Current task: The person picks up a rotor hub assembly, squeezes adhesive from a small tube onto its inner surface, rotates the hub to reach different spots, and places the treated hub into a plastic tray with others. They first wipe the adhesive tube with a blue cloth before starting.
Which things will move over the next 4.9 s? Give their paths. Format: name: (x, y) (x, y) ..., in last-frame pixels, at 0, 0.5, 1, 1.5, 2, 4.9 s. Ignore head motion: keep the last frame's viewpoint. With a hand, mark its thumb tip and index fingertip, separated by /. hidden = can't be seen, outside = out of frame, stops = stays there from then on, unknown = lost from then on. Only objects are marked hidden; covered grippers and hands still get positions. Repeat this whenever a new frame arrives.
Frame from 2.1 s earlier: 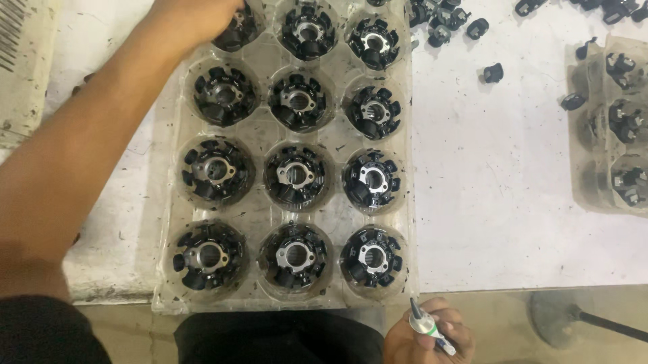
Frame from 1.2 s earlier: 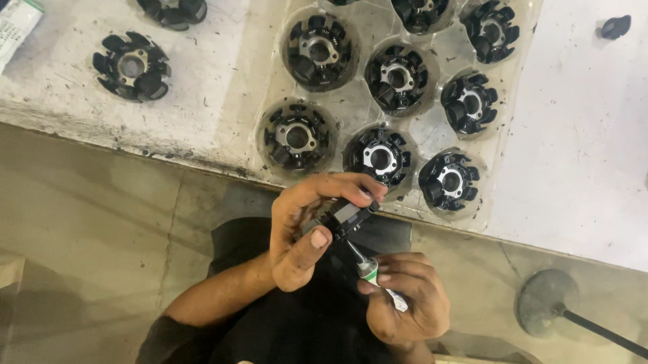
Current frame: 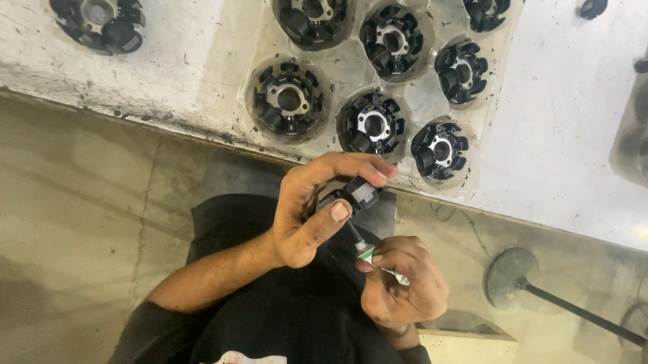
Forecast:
small adhesive tube with nozzle: (369, 256) (373, 249) (373, 255) (374, 256) (372, 261) (462, 202)
black rotor hub with metal center: (346, 200) (331, 185) (333, 190) (338, 198) (337, 200) hidden
left hand: (343, 207)/(370, 182) (287, 157)/(336, 141) (291, 153)/(343, 151) (299, 159)/(352, 163) (301, 159)/(353, 165) unknown
right hand: (378, 259)/(383, 257) (370, 250)/(389, 255) (375, 243)/(385, 259) (373, 250)/(390, 259) (375, 258)/(386, 262) (461, 197)/(474, 196)

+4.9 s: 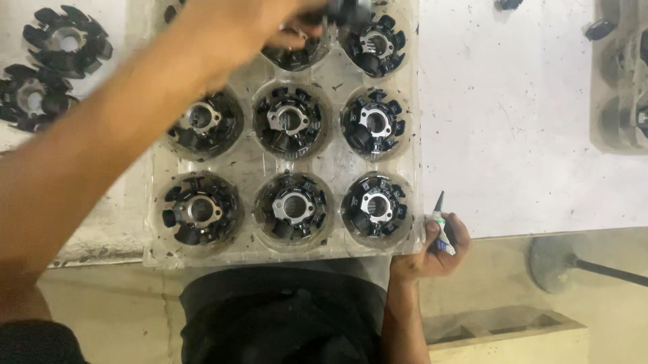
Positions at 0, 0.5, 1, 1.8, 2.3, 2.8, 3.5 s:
small adhesive tube with nozzle: (439, 229) (422, 293) (345, 341) (338, 345) (339, 346) (352, 358) (352, 358)
black rotor hub with metal center: hidden (248, 260) (273, 312) (283, 313) (280, 307) (283, 291) (294, 299)
right hand: (437, 224)/(451, 219) (420, 293)/(423, 277) (341, 330)/(338, 324) (330, 330)/(330, 334) (330, 333)/(332, 334) (341, 355)/(354, 342) (341, 352)/(351, 344)

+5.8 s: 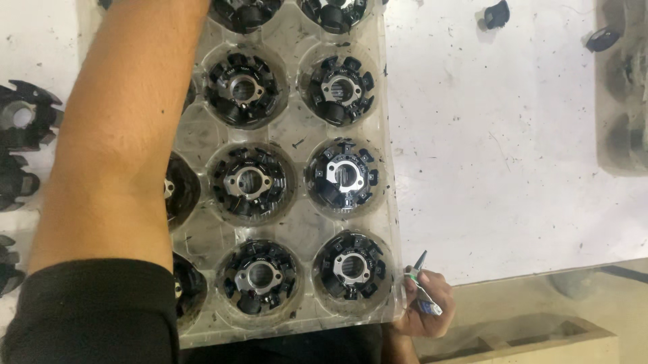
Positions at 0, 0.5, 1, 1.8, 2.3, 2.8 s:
small adhesive tube with nozzle: (420, 287) (418, 284) (422, 275) (347, 355) outside outside
black rotor hub with metal center: hidden hidden (324, 20) outside outside outside
right hand: (418, 278)/(426, 278) (412, 275)/(423, 275) (414, 265)/(427, 267) (328, 357)/(349, 330) outside outside

